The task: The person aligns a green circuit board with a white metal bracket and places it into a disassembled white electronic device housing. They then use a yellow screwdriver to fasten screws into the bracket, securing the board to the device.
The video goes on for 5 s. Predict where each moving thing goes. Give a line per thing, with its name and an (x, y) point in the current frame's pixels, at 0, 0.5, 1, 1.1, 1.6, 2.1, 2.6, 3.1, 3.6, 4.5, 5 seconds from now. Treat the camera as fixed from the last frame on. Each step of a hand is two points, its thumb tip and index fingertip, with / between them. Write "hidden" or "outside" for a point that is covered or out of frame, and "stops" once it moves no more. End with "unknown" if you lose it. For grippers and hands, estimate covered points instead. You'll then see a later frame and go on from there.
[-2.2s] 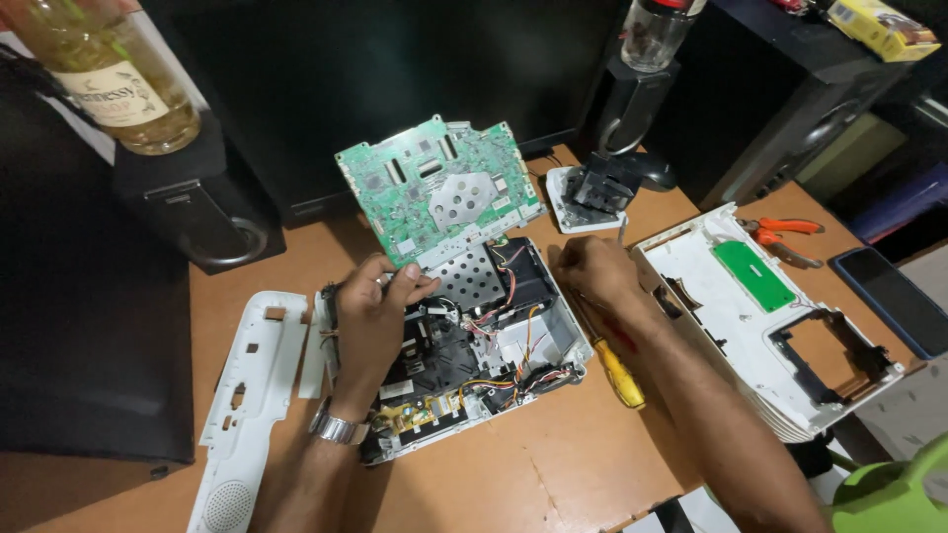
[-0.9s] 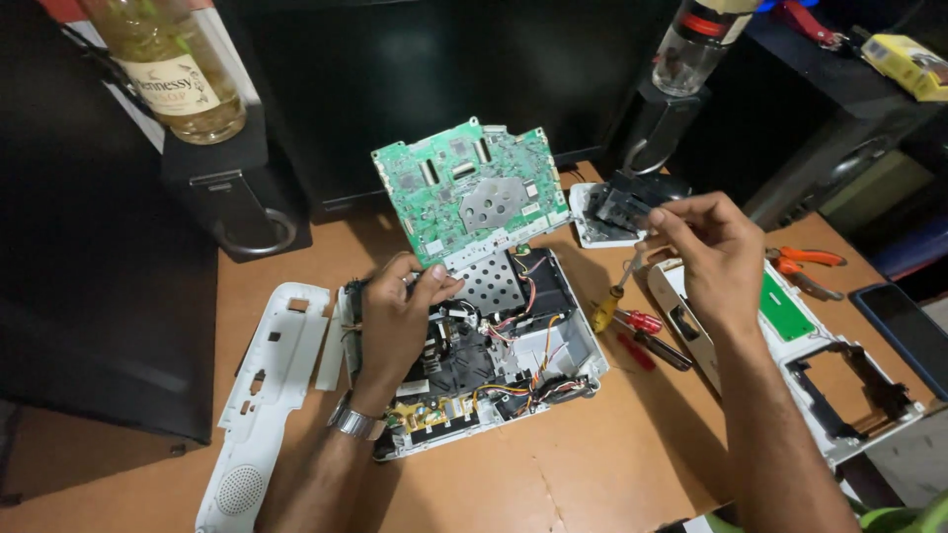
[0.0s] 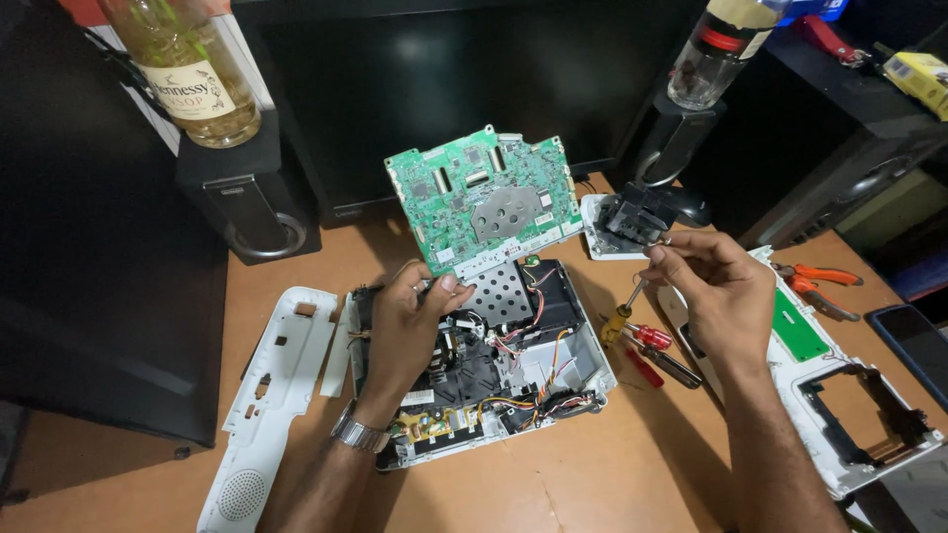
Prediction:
yellow screwdriver: (624, 312) (616, 313) (628, 310) (632, 315) (611, 366) (627, 345) (610, 312) (606, 307) (576, 318) (514, 255) (525, 237)
left hand: (452, 275)/(431, 303) (451, 281)/(458, 289) (446, 277)/(454, 279) (446, 278)/(453, 279) (452, 279)/(441, 302) (458, 281)/(452, 298) (461, 287)/(467, 284) (462, 284)/(465, 285) (461, 288)/(465, 290) (468, 297)/(476, 302) (463, 284)/(475, 276)
right hand: (653, 254)/(663, 243) (621, 284)/(639, 268) (641, 289)/(626, 273) (652, 287)/(635, 269) (637, 304)/(634, 279) (539, 315)/(520, 296) (531, 296)/(511, 288) (528, 294)/(508, 289) (509, 303)/(483, 296) (471, 284)/(504, 300) (487, 274)/(488, 281)

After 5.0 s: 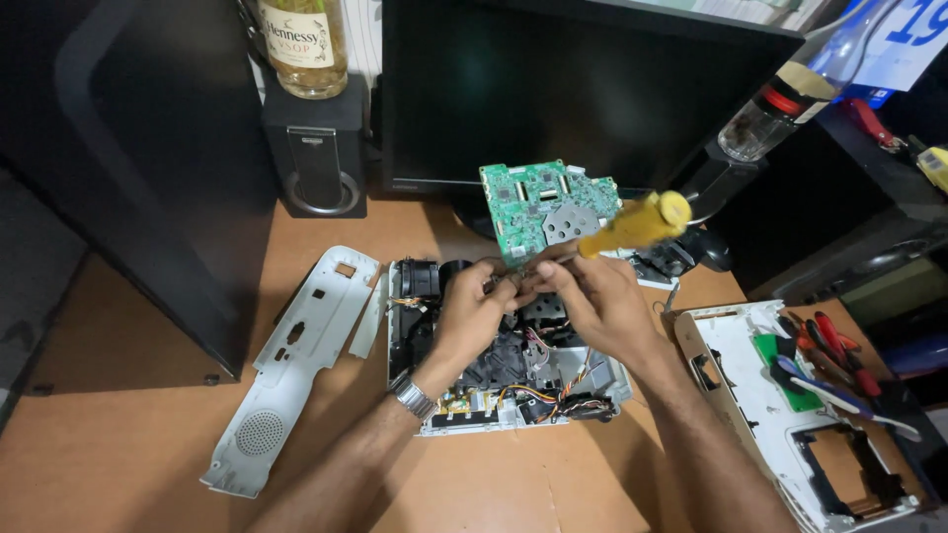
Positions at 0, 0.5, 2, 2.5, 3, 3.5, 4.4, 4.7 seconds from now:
green circuit board with metal bracket: (548, 212) (548, 219) (543, 230) (538, 223) (547, 219) (549, 218) (554, 228) (540, 221)
yellow screwdriver: (607, 238) (604, 242) (598, 213) (584, 209) (635, 218) (608, 208) (736, 234) (726, 219)
left hand: (518, 276)/(527, 271) (519, 282)/(527, 275) (518, 288)/(522, 286) (518, 279)/(523, 277) (520, 275)/(530, 276) (517, 276)/(525, 280) (497, 263)/(502, 271) (484, 254)/(485, 263)
right hand: (551, 269)/(549, 275) (536, 270)/(547, 281) (548, 255)/(547, 254) (550, 250)/(543, 243) (548, 256)/(541, 252) (554, 256)/(552, 249) (695, 232)/(687, 243) (671, 225)/(666, 249)

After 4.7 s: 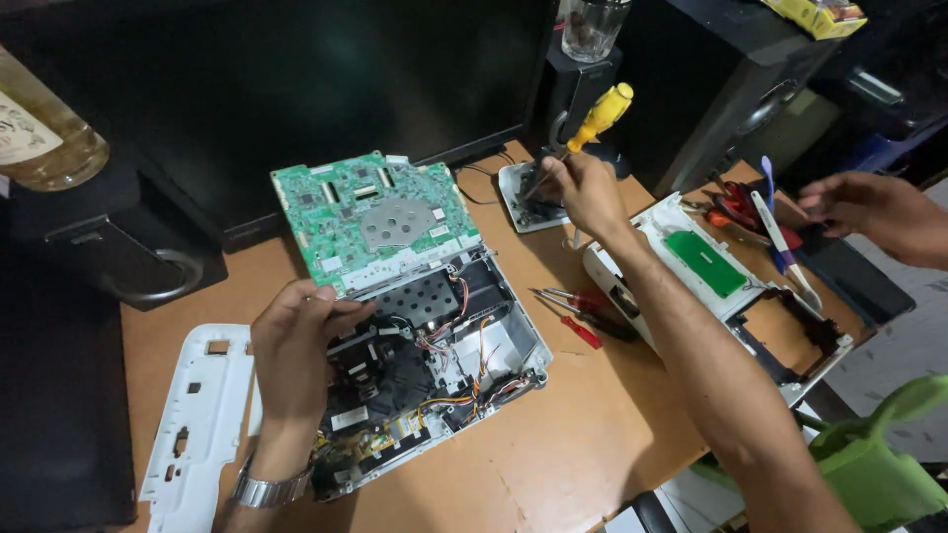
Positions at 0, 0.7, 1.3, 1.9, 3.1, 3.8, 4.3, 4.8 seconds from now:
green circuit board with metal bracket: (378, 222) (377, 225) (376, 230) (377, 231) (387, 228) stops
yellow screwdriver: (584, 135) (564, 117) (564, 119) (564, 125) (560, 143) (547, 146) (554, 154) (556, 148)
left hand: (326, 285)/(338, 289) (328, 294)/(338, 304) (328, 298)/(337, 303) (329, 296)/(340, 306) stops
right hand: (532, 162)/(541, 187) (534, 156)/(538, 165) (534, 155)/(533, 162) (533, 157)/(535, 167) (529, 169)/(529, 177) stops

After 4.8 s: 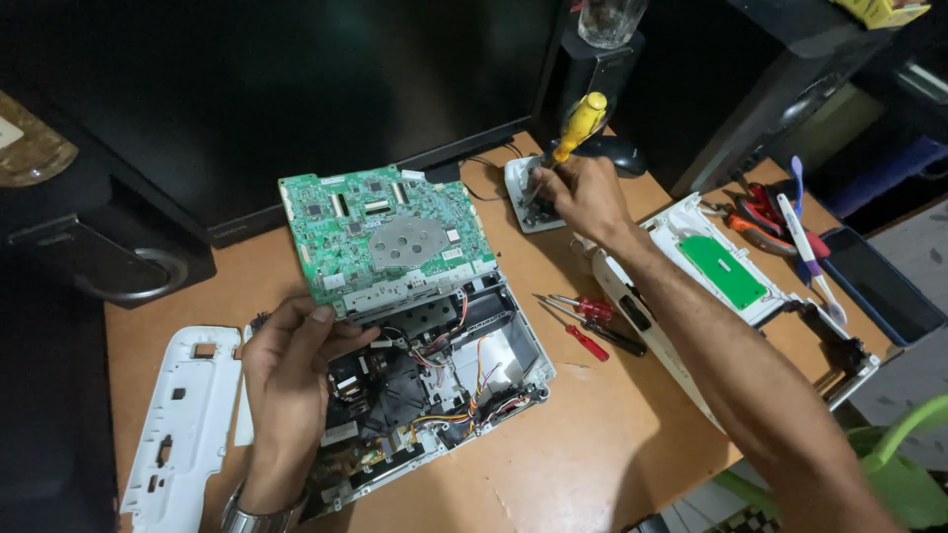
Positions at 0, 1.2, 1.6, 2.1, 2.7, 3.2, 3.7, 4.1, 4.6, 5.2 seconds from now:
green circuit board with metal bracket: (388, 240) (387, 242) (385, 244) (368, 277) (352, 359) (326, 374) (326, 363) stops
yellow screwdriver: (567, 145) (551, 145) (562, 137) (647, 112) (526, 215) (474, 247) (439, 228) (440, 205) (443, 207) (436, 220)
small metal screw: hidden hidden hidden (530, 202) (407, 331) (367, 364) (325, 369) (332, 331) (336, 324) (338, 333)
left hand: (323, 315)/(332, 324) (326, 312)/(334, 320) (325, 312)/(333, 317) (300, 357)/(308, 357) (291, 427)/(301, 430) (252, 436)/(262, 436) (347, 380)/(343, 333) (344, 336)/(356, 321) (325, 324)/(362, 318) (338, 330)/(360, 334)
right hand: (535, 173)/(538, 182) (526, 174)/(533, 182) (534, 164)/(538, 170) (567, 144)/(564, 158) (446, 265)/(441, 274) (403, 295)/(405, 305) (365, 277)/(370, 290) (369, 253)/(370, 267) (379, 249)/(377, 274) (369, 275)/(368, 295)

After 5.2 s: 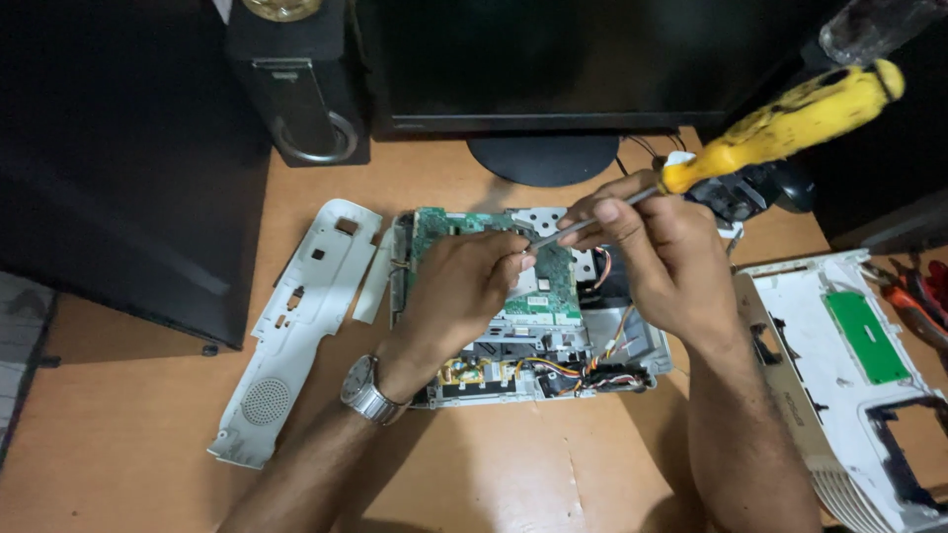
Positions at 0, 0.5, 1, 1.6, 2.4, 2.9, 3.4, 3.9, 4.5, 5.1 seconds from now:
green circuit board with metal bracket: (511, 274) (511, 274) (483, 254) (476, 260) stops
yellow screwdriver: (704, 167) (679, 167) (658, 173) (642, 191) (643, 219) (637, 205) (621, 199) (625, 202) stops
small metal screw: (527, 249) (549, 277) (578, 290) (579, 299) stops
left hand: (522, 247)/(529, 260) (559, 283)/(546, 292) (576, 334)/(557, 255) (566, 338)/(565, 279) (568, 336)/(572, 290) (567, 337)/(571, 293) (568, 337)/(565, 295) (568, 336)/(566, 294) stops
right hand: (605, 200)/(580, 221) (595, 225)/(589, 235) (596, 241)/(597, 238) (587, 260)/(592, 250) (593, 282)/(582, 274) (582, 276)/(595, 266) (585, 268)/(582, 261) (581, 268)/(592, 257) (591, 269)/(581, 249) (584, 268)/(593, 255)

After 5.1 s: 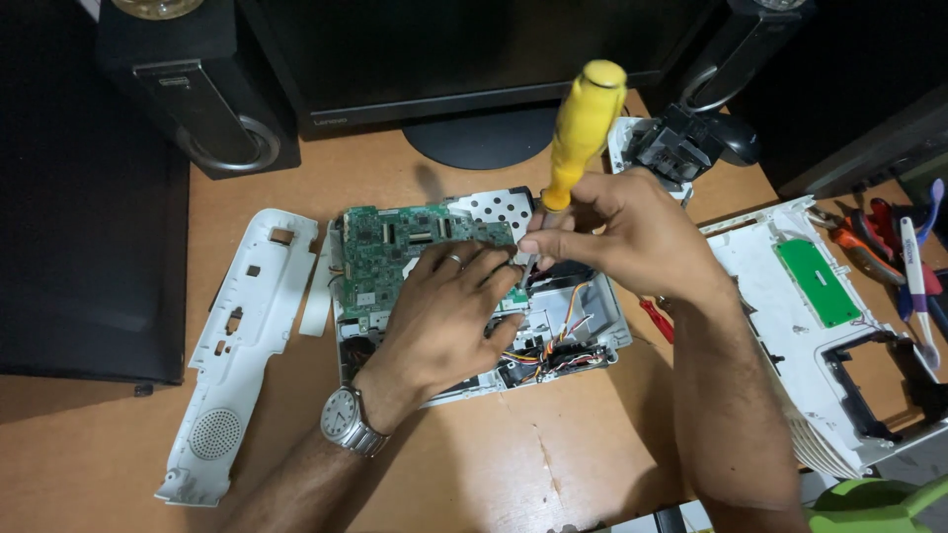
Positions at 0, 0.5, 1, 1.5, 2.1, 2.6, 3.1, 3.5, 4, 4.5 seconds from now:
yellow screwdriver: (563, 179) (567, 181) (574, 174) (566, 172) (567, 167) (569, 169) (567, 169) (604, 126) (794, 155) (829, 317)
left hand: (519, 315)/(515, 276) (521, 316)/(519, 271) (522, 314)/(521, 268) (519, 313)/(522, 270) (517, 315)/(523, 268) (517, 314)/(522, 269) (516, 314)/(520, 271) (515, 314)/(521, 267) (527, 310)/(521, 263) (612, 197)/(602, 205)
right hand: (522, 253)/(531, 238) (526, 255)/(530, 241) (524, 255)/(526, 251) (518, 250)/(533, 239) (515, 248)/(539, 237) (518, 258)/(526, 248) (515, 256)/(527, 250) (542, 228)/(546, 214) (764, 208)/(740, 225) (774, 282)/(747, 270)

